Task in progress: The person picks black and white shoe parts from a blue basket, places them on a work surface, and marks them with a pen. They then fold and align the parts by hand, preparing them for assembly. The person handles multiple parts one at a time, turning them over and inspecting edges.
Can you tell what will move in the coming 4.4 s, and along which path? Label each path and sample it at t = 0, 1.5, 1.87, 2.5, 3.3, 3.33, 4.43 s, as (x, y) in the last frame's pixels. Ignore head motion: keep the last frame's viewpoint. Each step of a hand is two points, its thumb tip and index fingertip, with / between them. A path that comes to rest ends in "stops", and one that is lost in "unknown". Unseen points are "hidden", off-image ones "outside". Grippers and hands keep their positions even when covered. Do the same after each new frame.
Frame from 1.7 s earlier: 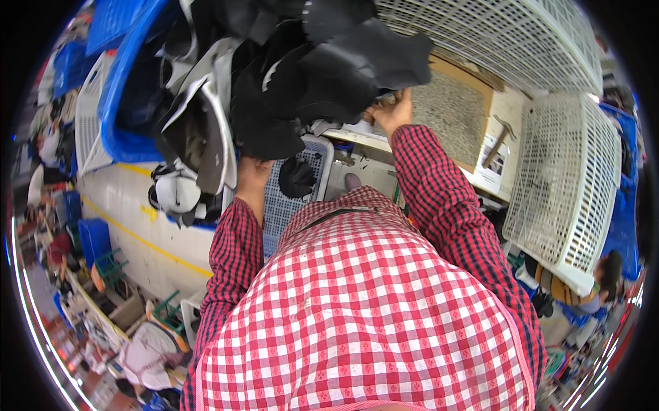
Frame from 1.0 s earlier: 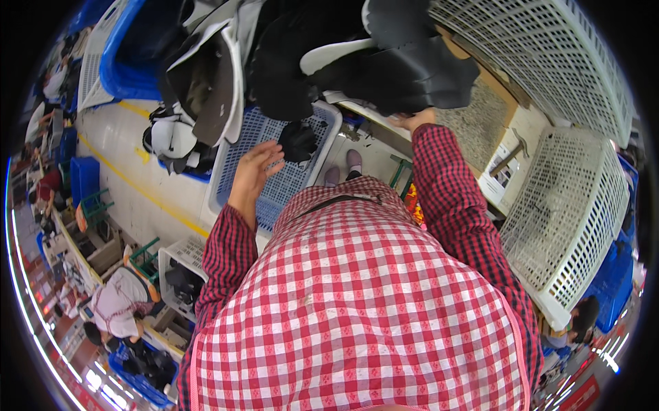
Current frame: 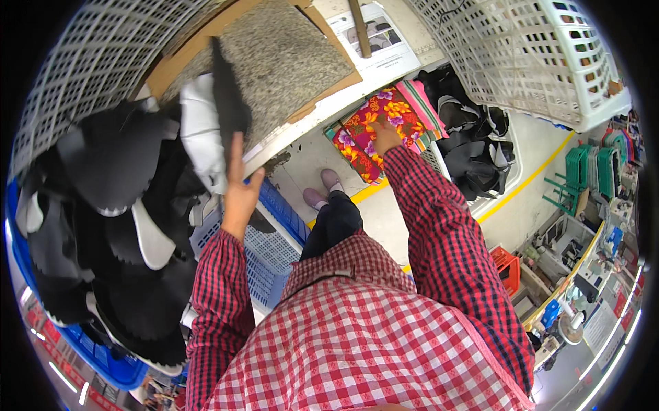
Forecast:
black shoe upper with white lining: (268, 207) (268, 207) (268, 207) (268, 207) (268, 207) (268, 207) (234, 238)
black shoe upper with white lining: (216, 118) (157, 129) stops
stool with floral cushion: (386, 128) (387, 170) hidden hidden hidden hidden hidden
pale blue-white plastic basket: (263, 252) (263, 252) (263, 252) (260, 287) (219, 266) stops
left hand: (264, 169)/(240, 134) (270, 131)/(270, 99) (263, 127)/(262, 98) (279, 238)/(269, 235) (285, 218)/(284, 215) (282, 218)/(282, 215) (246, 183)/(245, 179)
right hand: (374, 136)/(371, 124) (377, 193)/(374, 179) (378, 163)/(380, 156) (379, 84)/(383, 94) (264, 161)/(249, 170) (261, 165)/(246, 175) (242, 188)/(226, 201)

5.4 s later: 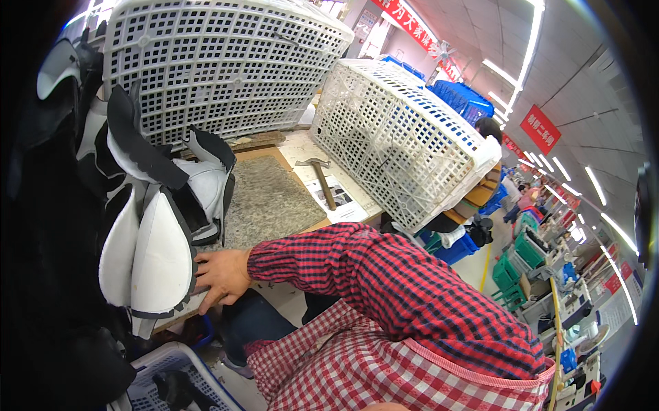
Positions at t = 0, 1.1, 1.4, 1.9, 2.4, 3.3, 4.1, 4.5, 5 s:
black marking pen: (308, 173) (308, 173) (309, 175) (309, 179) (310, 182) (310, 202) (336, 200) (342, 217) (330, 207)
black shoe upper with white lining: (180, 390) (395, 275) (352, 196) (269, 182) (256, 173) (258, 174) (257, 178) (255, 183) (301, 152)
claw hammer with wooden handle: (322, 183) (322, 183) (322, 183) (322, 183) (322, 183) (322, 183) (322, 183) (335, 188) (353, 203)
left hand: (187, 370)/(184, 366) (416, 310)/(415, 306) (330, 220)/(334, 214) (281, 231)/(274, 207) (267, 205)/(265, 185) (275, 208)/(272, 186) (270, 205)/(270, 186) (250, 202)/(249, 189) (306, 180)/(304, 166)
right hand: (222, 304)/(205, 313) (365, 262)/(336, 281) (346, 210)/(326, 197) (297, 181)/(293, 180) (307, 174)/(304, 183) (285, 208)/(295, 210) (313, 192)/(311, 191) (344, 211)/(337, 202) (315, 204)/(320, 197)

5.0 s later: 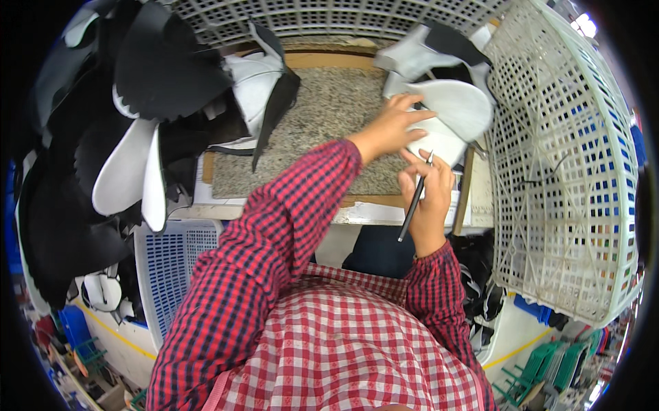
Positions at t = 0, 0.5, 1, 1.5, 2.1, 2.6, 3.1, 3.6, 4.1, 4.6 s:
black marking pen: (415, 198) (397, 276) (413, 228) (426, 162) (400, 146) (368, 154) (366, 154) (406, 152) (352, 148) hidden
black shoe upper with white lining: (441, 92) (454, 99) stops
black shoe upper with white lining: (263, 92) (274, 87) (358, 125) (313, 96) (312, 84) (302, 95) (307, 95) (312, 128) (302, 151) (421, 108)
left hand: (423, 134)/(431, 114) (278, 87)/(271, 83) (355, 103)/(324, 64) (336, 162)/(340, 119) (335, 125)/(332, 111) (330, 128)/(327, 114) (331, 131)/(327, 116) (319, 183)/(334, 162) (305, 243)/(321, 214) (184, 61)/(148, 67)
right hand: (407, 176)/(417, 173) (361, 218)/(371, 201) (380, 147)/(391, 127) (430, 136)/(408, 124) (380, 135)/(386, 135) (355, 144)/(367, 154) (351, 142)/(365, 152) (406, 131)/(406, 123) (362, 123)/(369, 122) (500, 143)/(498, 134)

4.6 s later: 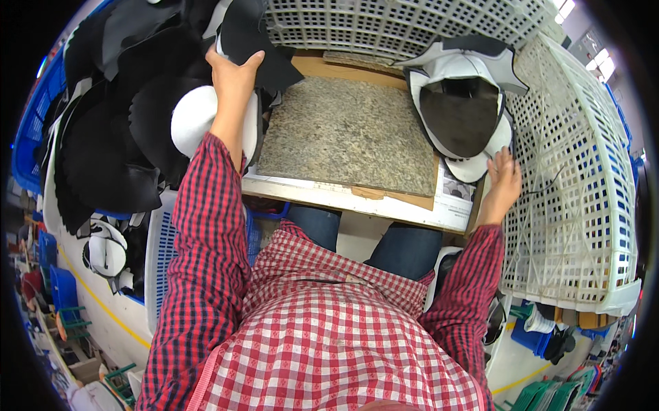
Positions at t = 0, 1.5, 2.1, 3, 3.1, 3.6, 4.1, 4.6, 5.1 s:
black marking pen: hidden (405, 166) (417, 181) (367, 166) (368, 164) (359, 161) (383, 162) (359, 118) (541, 118)
black shoe upper with white lining: (255, 46) (366, 118) (356, 116) (356, 116) (356, 116) (356, 116) (356, 116) (359, 83) (532, 49)
black shoe upper with white lining: (209, 121) (209, 121) (209, 121) (275, 133) (274, 129) (277, 133) (275, 131) (272, 126) (414, 46)
left hand: (261, 49)/(224, 45) (360, 140)/(369, 128) (302, 208)/(309, 180) (305, 165)/(306, 153) (307, 153)/(308, 138) (316, 150)/(313, 141) (316, 164)/(312, 154) (242, 140)/(246, 122) (385, 61)/(395, 49)
right hand: (508, 162)/(508, 157) (373, 157)/(385, 166) (399, 158)/(389, 158) (336, 158)/(345, 161) (332, 157)/(341, 162) (328, 156)/(340, 161) (356, 150)/(358, 158) (358, 99)/(373, 95) (531, 96)/(540, 104)

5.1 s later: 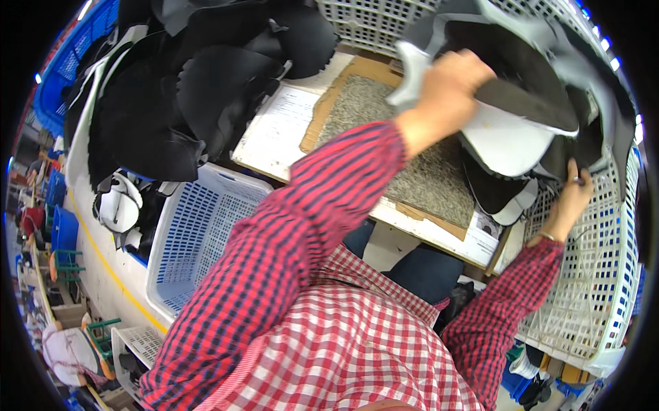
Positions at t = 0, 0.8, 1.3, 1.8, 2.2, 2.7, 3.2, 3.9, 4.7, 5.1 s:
black marking pen: (579, 181) (484, 217) (461, 236) (409, 159) (385, 148) (385, 148) (395, 147) (352, 104) (469, 135) (517, 156)
black shoe upper with white lining: (587, 118) (535, 177) stops
black shoe upper with white lining: (505, 92) (496, 122) stops
black shoe upper with white lining: (227, 95) (234, 81) (257, 88) (293, 116) (292, 121) (293, 122) (277, 125) (293, 120) (447, 68) (441, 129)
black shoe upper with white lining: (146, 139) (146, 139) (146, 139) (146, 139) (146, 139) (146, 139) (146, 139) (146, 139) (196, 137) (205, 144)
nested black and white shoe uppers: hidden (102, 114) (102, 114) (102, 114) (102, 114) (102, 114) (102, 114) (121, 122) (101, 157) (101, 157)
left hand: (470, 95)/(483, 87) (211, 104)/(186, 93) (273, 122)/(277, 105) (334, 165)/(338, 141) (338, 165)/(343, 138) (339, 165)/(346, 136) (257, 182)/(238, 166) (163, 138)/(158, 136) (163, 124)/(161, 110) (191, 124)/(189, 111)
right hand: (576, 159)/(581, 168) (489, 188)/(492, 191) (461, 220)/(449, 189) (373, 149)/(380, 151) (350, 145)/(362, 151) (349, 147)/(361, 151) (377, 129)/(375, 126) (318, 112)/(324, 100) (500, 59)/(494, 58) (505, 145)/(509, 140)

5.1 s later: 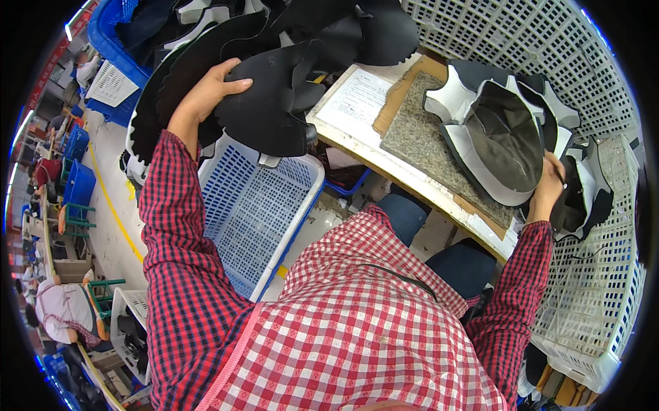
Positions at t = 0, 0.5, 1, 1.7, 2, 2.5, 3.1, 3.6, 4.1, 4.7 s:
black marking pen: (556, 173) (349, 88) (351, 63) (455, 118) (451, 127) (476, 170) (469, 169) (457, 170) (440, 163) (446, 164)
black shoe upper with white lining: (270, 101) (291, 117) (321, 114) (424, 115) (442, 114) (430, 111) (430, 113) (431, 109) (410, 110) (395, 103)
nested black and white shoe uppers: (177, 77) (177, 77) (226, 89) (337, 82) (369, 104) (369, 104) (369, 104) (369, 104) (301, 115) (255, 149)
left hand: (253, 81)/(251, 69) (310, 107)/(300, 82) (231, 138)/(207, 116) (368, 102)/(367, 95) (409, 161)/(437, 133) (427, 142)/(424, 126) (421, 146)/(424, 126) (406, 137)/(421, 119) (337, 172)/(337, 139) (242, 141)/(238, 126)
right hand: (547, 160)/(551, 156) (319, 77)/(331, 92) (347, 73)/(364, 69) (451, 121)/(460, 124) (453, 129)/(465, 133) (450, 151)/(449, 157) (440, 153)/(448, 163) (445, 147)/(438, 146) (425, 142)/(427, 143) (431, 142)/(428, 142)

